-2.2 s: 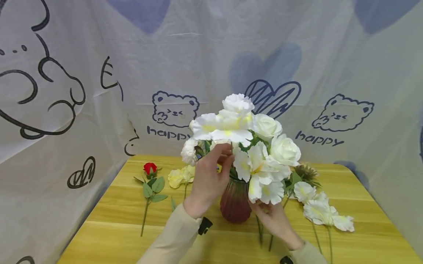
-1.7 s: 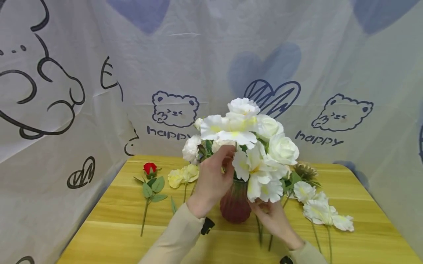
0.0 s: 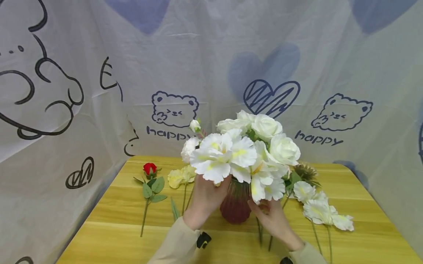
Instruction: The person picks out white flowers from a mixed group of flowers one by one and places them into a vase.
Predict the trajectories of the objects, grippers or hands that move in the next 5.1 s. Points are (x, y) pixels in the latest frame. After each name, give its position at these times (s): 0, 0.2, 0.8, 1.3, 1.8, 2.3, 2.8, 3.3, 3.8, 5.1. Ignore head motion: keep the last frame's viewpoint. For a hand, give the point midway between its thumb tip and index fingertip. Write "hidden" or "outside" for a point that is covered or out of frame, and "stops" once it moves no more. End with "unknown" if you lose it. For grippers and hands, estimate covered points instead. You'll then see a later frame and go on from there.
white iris with yellow streaks: (311, 198) (311, 198) (311, 198) (311, 198) (311, 198) (311, 198) (307, 196) (302, 190) (304, 175) (347, 151)
left hand: (226, 164) (222, 169) (226, 197) (255, 223) (269, 237) (267, 238) (266, 237) (266, 235) (262, 225) (258, 177)
right hand: (248, 191) (249, 192) (266, 200) (302, 211) (300, 223) (293, 219) (291, 204) (289, 200) (290, 193) (308, 167)

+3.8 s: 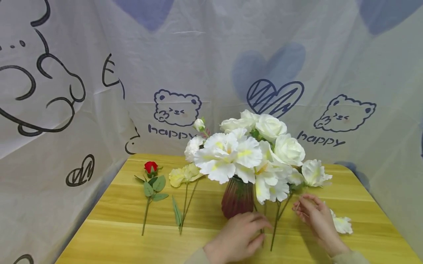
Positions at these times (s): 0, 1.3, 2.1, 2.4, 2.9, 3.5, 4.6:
white iris with yellow streaks: (308, 176) (354, 152) (366, 158) (343, 160) (316, 168) (304, 165) (287, 163)
left hand: (265, 226) (262, 178) (253, 176) (256, 182) (252, 195) (239, 198) (233, 198)
right hand: (293, 193) (313, 168) (313, 160) (297, 162) (284, 165) (276, 166) (272, 175)

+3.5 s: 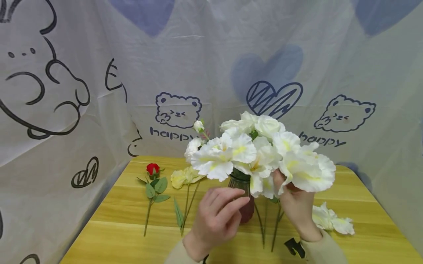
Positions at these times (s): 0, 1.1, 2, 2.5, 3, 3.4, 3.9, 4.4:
white iris with yellow streaks: (303, 165) (287, 163) stops
white iris with yellow streaks: (330, 220) (330, 220) (330, 220) (330, 220) (330, 220) (326, 219) (318, 210) (325, 192)
left hand: (238, 197) (233, 197) (239, 208) (261, 220) (280, 241) (264, 240) (229, 219) (211, 200)
right hand: (275, 166) (271, 175) (300, 199) (325, 220) (328, 237) (318, 238) (310, 225) (312, 210)

